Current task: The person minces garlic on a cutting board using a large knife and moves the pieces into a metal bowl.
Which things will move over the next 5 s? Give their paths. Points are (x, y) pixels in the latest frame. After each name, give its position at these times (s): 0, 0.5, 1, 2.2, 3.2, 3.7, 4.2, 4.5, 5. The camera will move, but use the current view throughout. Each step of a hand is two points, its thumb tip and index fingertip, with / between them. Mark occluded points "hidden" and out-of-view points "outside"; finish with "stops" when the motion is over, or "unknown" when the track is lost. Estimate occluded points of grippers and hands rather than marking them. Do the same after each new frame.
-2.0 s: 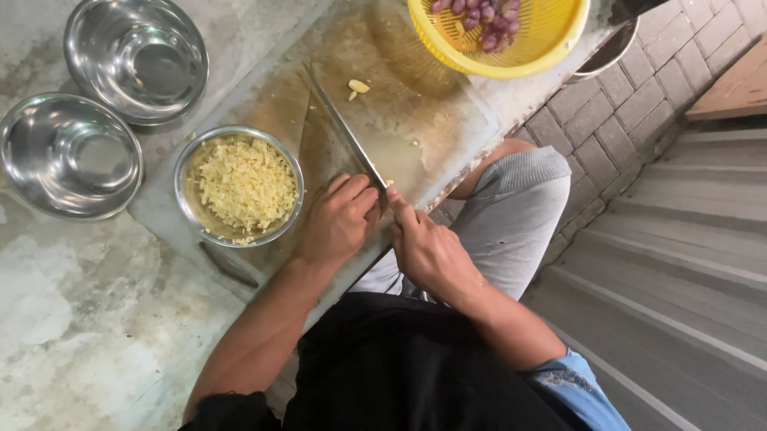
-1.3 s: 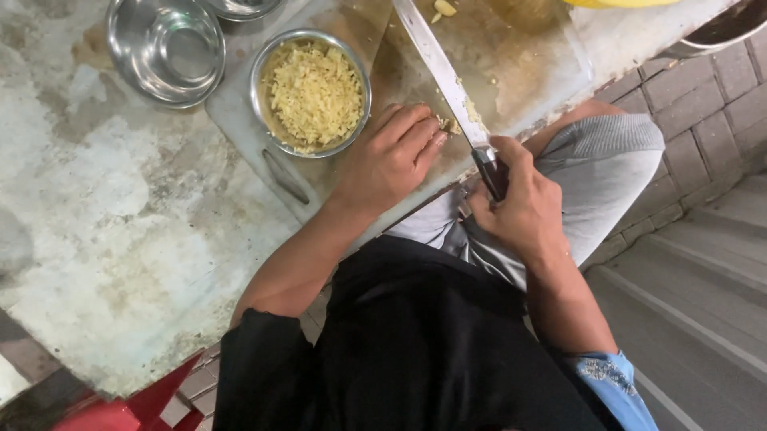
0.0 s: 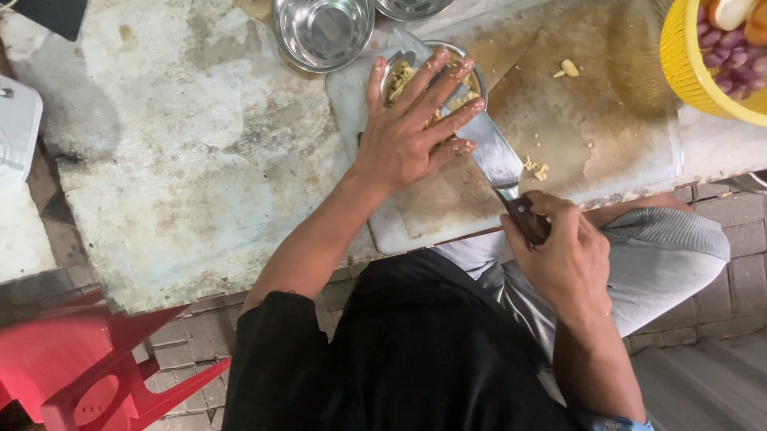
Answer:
large kitchen knife: (485, 141) (598, 222) (593, 243) (532, 241) (436, 154) (258, 251) (335, 177) (485, 127) (496, 132)
left hand: (477, 146)/(485, 98) (430, 113)/(450, 91) (431, 94)/(430, 89) (522, 165)/(533, 163) (290, 155)/(282, 156) (157, 308)/(152, 304) (198, 222)/(189, 217) (369, 95)/(367, 80) (403, 80)/(395, 60)
right hand: (506, 222)/(547, 208) (603, 310)/(639, 289) (607, 321)/(620, 298) (561, 305)/(559, 275) (460, 240)/(449, 196) (323, 288)/(276, 276) (377, 246)/(344, 212) (470, 213)/(472, 164) (484, 220)/(505, 182)

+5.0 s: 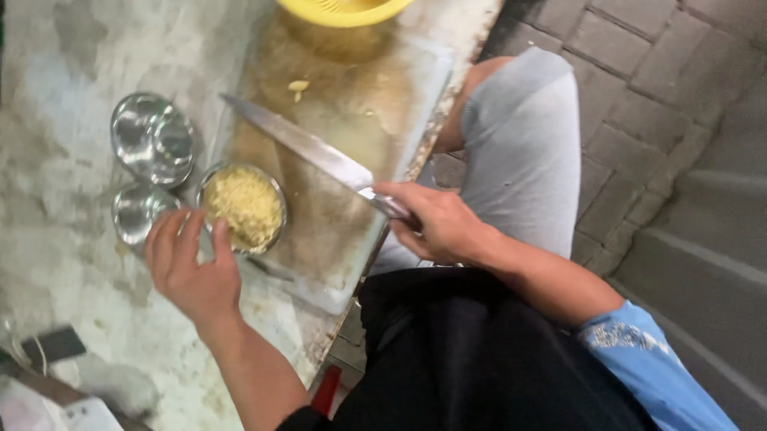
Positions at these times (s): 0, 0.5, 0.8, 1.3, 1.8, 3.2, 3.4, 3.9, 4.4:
large kitchen knife: (330, 162) (360, 140) (385, 134) (386, 133) (377, 133) (400, 118) (380, 131) (388, 155) (379, 149)
peeled garlic clove: (298, 85) (286, 91) (279, 95) (311, 124) (344, 154) (356, 150) (345, 154) hidden hidden
left hand: (222, 214)/(202, 212) (217, 207)/(202, 200) (289, 103)/(274, 113) (327, 130)/(324, 142) (343, 164)/(351, 155) (363, 154)/(369, 163) (352, 150)/(352, 144) (425, 94)/(379, 34) (406, 87)/(353, 33)
right hand: (395, 221)/(375, 184) (419, 208)/(410, 166) (430, 211)/(432, 173) (440, 209)/(436, 169) (439, 211)/(434, 174) (460, 192)/(451, 164) (442, 193)/(428, 172) (433, 193)/(416, 175) (436, 194)/(410, 175)

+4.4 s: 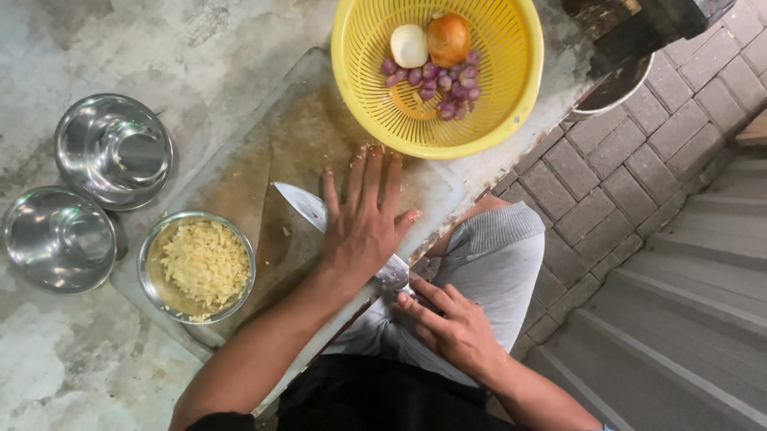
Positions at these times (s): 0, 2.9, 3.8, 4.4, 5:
large kitchen knife: (379, 261) (372, 278) (376, 270) (381, 280) (419, 329)
peeled garlic clove: hidden hidden hidden (365, 271) (346, 230)
left hand: (420, 213)/(394, 157) (404, 204)/(387, 172) unknown
right hand: (416, 316)/(402, 296) (400, 328)/(385, 278) (404, 341)/(395, 280) (420, 358)/(431, 377) (474, 430)/(448, 385)

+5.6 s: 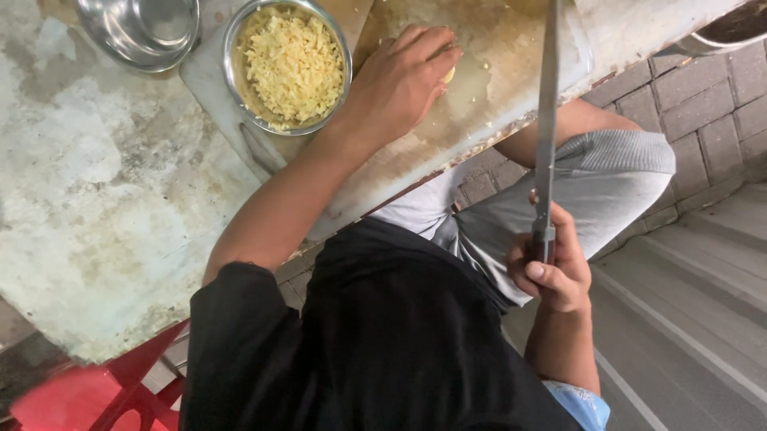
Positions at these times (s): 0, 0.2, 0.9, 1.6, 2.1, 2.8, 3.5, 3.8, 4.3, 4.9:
large kitchen knife: (546, 144) (525, 136) (487, 123) (466, 105) (469, 97) (458, 105) (458, 91) (456, 73) (455, 83) (458, 76)
peeled garlic clove: (448, 74) (446, 83) (453, 112) (454, 111) (454, 95) hidden hidden hidden hidden (453, 93)
left hand: (436, 87)/(450, 58) (441, 93)/(436, 87) (437, 125)/(445, 110) (442, 118)/(445, 115) (466, 105)/(447, 109) (450, 86)/(440, 102) (447, 100)/(448, 104) (450, 100)/(446, 107) (448, 95)/(446, 104) (453, 100)/(440, 114)
right hand: (531, 268)/(535, 203) (517, 220)/(520, 185) (498, 197)/(514, 151) (489, 183)/(488, 134) (497, 169)/(493, 119) (484, 181)/(482, 134) (481, 164)/(474, 114) (472, 140)/(471, 84) (477, 158)/(476, 106) (476, 146)/(473, 88)

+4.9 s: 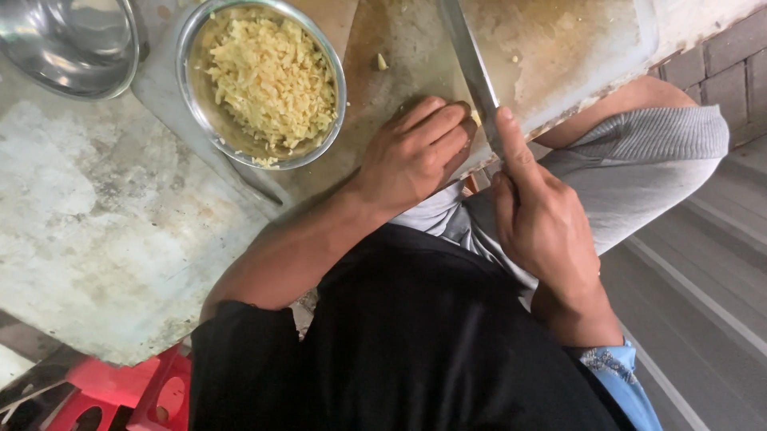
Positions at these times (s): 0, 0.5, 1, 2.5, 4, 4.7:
large kitchen knife: (481, 90) (475, 76) (473, 85) (471, 82) (467, 86) (463, 85)
left hand: (475, 130)/(458, 140) (472, 136)/(462, 142) (471, 134)/(456, 143) (472, 141)/(460, 146) (460, 140)/(451, 149) (462, 143)/(457, 141)
right hand: (501, 176)/(500, 111) (490, 158)/(493, 90) (487, 172)/(488, 116) (486, 173)/(491, 99) (478, 180)/(489, 113) (479, 176)/(486, 101)

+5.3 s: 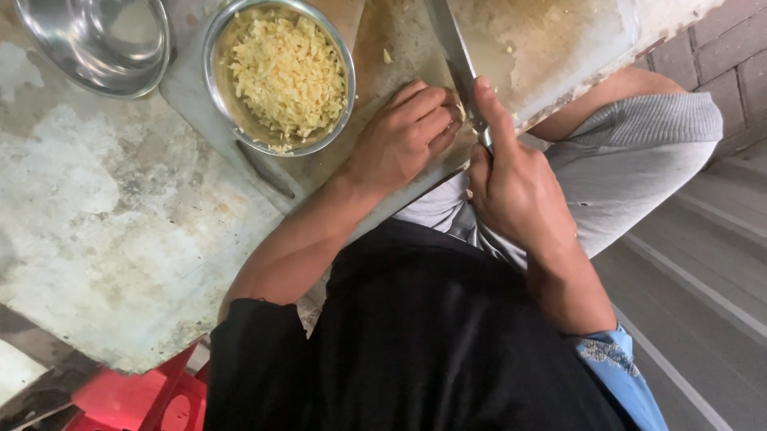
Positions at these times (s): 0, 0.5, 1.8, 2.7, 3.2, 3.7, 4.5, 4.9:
large kitchen knife: (461, 72) (461, 74) (436, 71) (491, 144) (592, 184) (546, 157) (463, 152) (453, 147)
peeled garlic clove: (460, 114) hidden (485, 119) (479, 114) (476, 112) (476, 112) (429, 112) (420, 104)
left hand: (461, 121)/(453, 125) (461, 124)/(448, 127) (476, 130)/(470, 124) (502, 89)/(470, 5) (462, 92)/(452, 85) (415, 95)/(442, 73) (428, 136)/(428, 76) (431, 108)/(429, 75)
right hand: (480, 157)/(483, 82) (477, 162)/(484, 88) (481, 179)/(512, 154) (526, 232)/(563, 225) (618, 273)/(623, 246) (571, 226)/(570, 203) (499, 218)/(495, 197) (489, 212)/(483, 189)

